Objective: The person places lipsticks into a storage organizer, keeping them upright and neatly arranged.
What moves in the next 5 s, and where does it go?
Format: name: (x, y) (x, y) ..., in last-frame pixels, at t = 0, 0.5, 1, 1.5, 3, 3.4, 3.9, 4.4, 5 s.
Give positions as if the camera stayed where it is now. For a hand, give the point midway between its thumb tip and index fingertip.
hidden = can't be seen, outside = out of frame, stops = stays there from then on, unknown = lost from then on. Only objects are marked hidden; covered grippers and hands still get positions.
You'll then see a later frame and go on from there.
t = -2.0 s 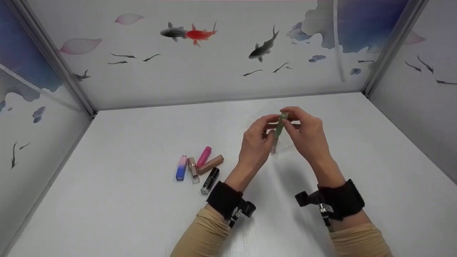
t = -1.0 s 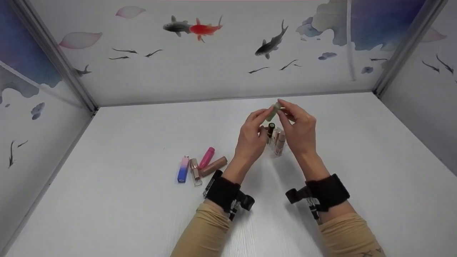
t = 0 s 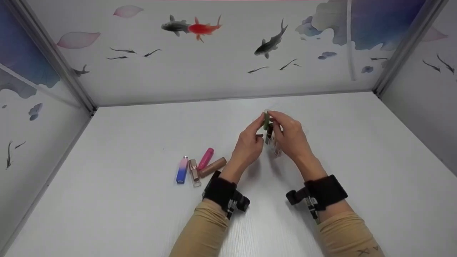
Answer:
green lipstick: (266, 121) (266, 125) (267, 128) (265, 132) stops
left hand: (264, 125) (265, 128) (266, 132) (266, 135) (259, 127) (240, 124) (227, 135) (217, 166) (214, 187)
right hand: (273, 118) (274, 121) (274, 124) (273, 126) (275, 122) (268, 123) (250, 135) (230, 162) (222, 177)

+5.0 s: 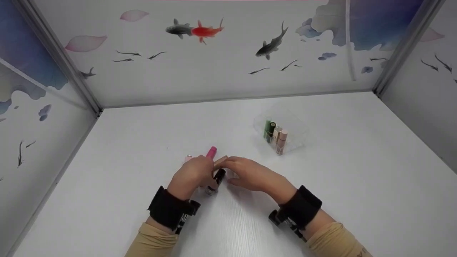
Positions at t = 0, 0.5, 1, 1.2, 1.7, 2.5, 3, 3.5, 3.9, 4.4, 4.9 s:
black lipstick with silver end: (217, 180) (222, 179) (230, 164) (231, 161) (236, 145) (243, 135) (249, 127) (260, 117) (264, 110) stops
left hand: (217, 184) (227, 177) (228, 170) (231, 161) (235, 141) (240, 133) (249, 129) (257, 124) (262, 120) stops
right hand: (226, 174) (229, 177) (234, 167) (235, 164) (237, 151) (244, 132) (252, 121) (265, 111) (271, 108) stops

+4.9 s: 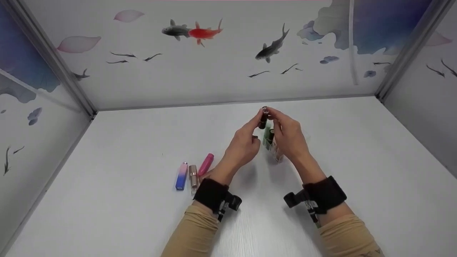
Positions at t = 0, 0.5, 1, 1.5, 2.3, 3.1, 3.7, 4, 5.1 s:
black lipstick with silver end: (264, 118) (264, 118) (263, 122) (263, 125) (263, 128) stops
left hand: (262, 124) (262, 126) (262, 130) (263, 133) (263, 137) (256, 127) (231, 136) (221, 149) (217, 176)
right hand: (273, 115) (272, 116) (270, 120) (270, 124) (268, 127) (268, 123) (250, 133) (239, 146) (228, 169)

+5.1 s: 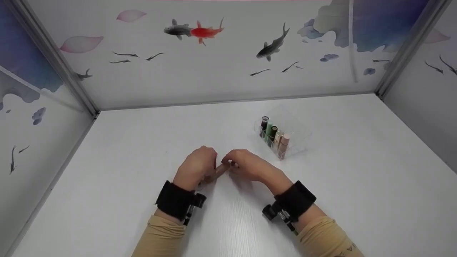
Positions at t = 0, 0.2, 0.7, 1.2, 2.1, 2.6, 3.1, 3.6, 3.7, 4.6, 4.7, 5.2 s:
brown lipstick: (218, 171) (220, 173) (223, 179) (227, 171) (244, 134) (246, 119) (251, 116) (255, 113) (255, 113) (259, 112) stops
left hand: (220, 172) (221, 173) (223, 180) (231, 170) (247, 128) (250, 115) (254, 112) (257, 110) stops
right hand: (231, 166) (231, 169) (234, 173) (235, 169) (245, 135) (256, 117) (261, 113) (265, 111) stops

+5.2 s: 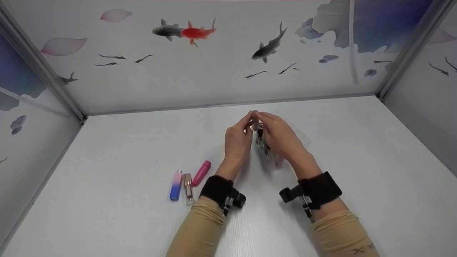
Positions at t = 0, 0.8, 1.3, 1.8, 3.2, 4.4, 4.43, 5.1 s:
left hand: (254, 120) (254, 126) (254, 128) (254, 127) (216, 149) (194, 176) (194, 176) (197, 183)
right hand: (262, 119) (261, 123) (263, 125) (263, 126) (236, 153) (196, 205) (196, 204) (204, 194)

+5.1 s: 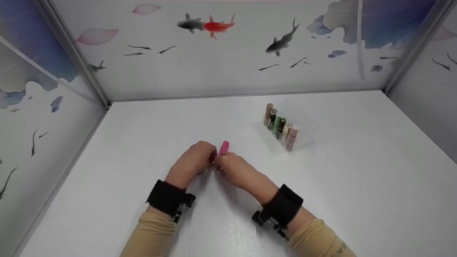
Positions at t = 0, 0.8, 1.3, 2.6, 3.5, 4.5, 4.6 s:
gold lipstick with clear cap: (216, 164) (226, 150) (236, 143) (290, 115) (305, 116) (303, 121) (303, 121)
left hand: (215, 160) (226, 143) (235, 130) (291, 114) (303, 124) (300, 131) (300, 132)
right hand: (222, 170) (230, 150) (236, 136) (295, 108) (308, 110) (306, 117) (306, 117)

